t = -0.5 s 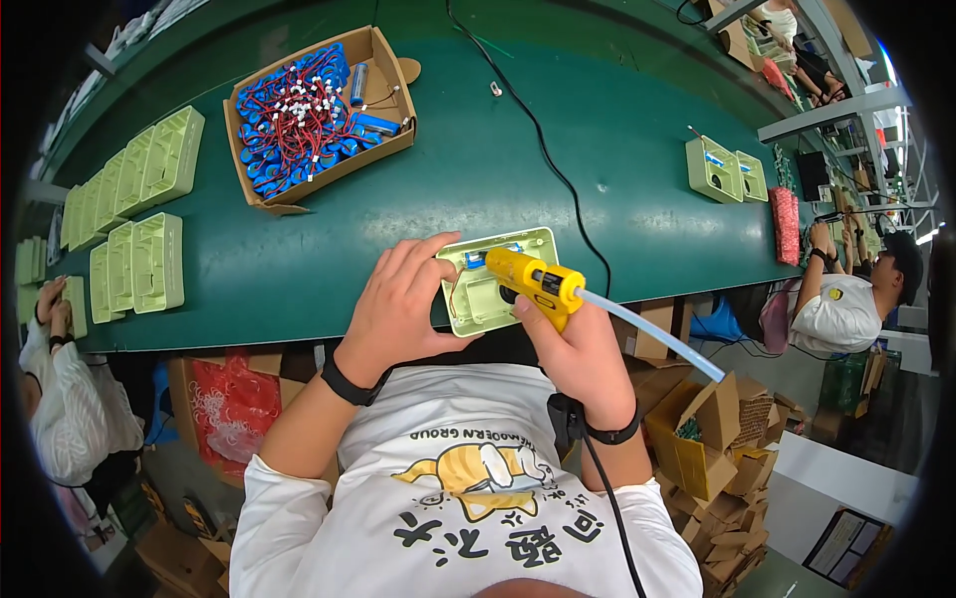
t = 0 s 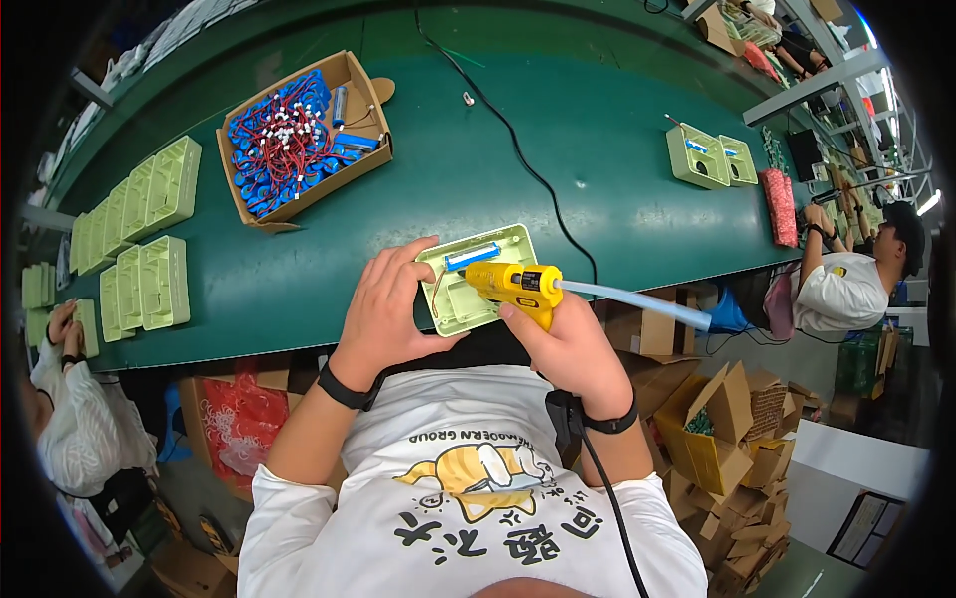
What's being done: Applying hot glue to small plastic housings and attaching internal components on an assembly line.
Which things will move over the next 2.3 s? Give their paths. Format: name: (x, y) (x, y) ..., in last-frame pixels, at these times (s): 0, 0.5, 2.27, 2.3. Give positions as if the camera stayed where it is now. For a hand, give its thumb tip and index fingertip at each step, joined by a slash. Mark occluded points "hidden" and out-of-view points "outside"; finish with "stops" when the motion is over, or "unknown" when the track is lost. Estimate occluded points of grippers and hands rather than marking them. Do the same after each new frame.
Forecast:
yellow hot glue gun: (518, 286) (617, 309) (621, 230) (621, 231)
light green plastic housing with blue battery: (480, 278) (587, 243) (754, 242) (754, 242)
empty light green plastic housing: (164, 281) (164, 281) (186, 278) (186, 279)
left hand: (456, 324)/(430, 282) (497, 283)/(476, 231) (176, 300)/(184, 295) (179, 300)/(187, 296)
right hand: (506, 304)/(503, 284) (609, 324)/(584, 322) (609, 239)/(592, 235) (609, 240)/(592, 236)

